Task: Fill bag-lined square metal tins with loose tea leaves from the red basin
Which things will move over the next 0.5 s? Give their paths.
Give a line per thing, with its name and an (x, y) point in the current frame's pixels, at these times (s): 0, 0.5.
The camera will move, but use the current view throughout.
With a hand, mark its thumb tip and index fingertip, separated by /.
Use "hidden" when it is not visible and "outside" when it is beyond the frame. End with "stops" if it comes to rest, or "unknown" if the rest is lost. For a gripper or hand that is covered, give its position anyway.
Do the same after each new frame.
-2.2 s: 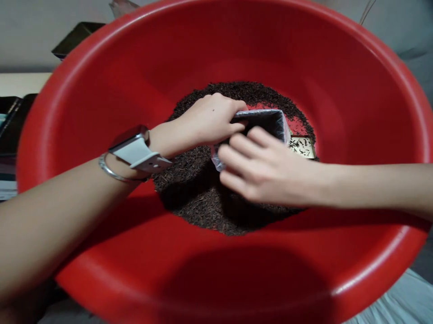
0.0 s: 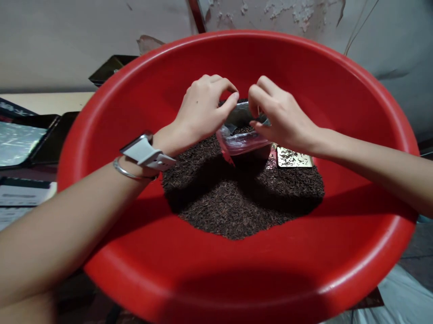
bag-lined square metal tin: (244, 133) (245, 124)
left hand: (238, 93)/(240, 96) (277, 157)/(273, 159)
right hand: (256, 126)/(246, 120) (281, 206)/(272, 194)

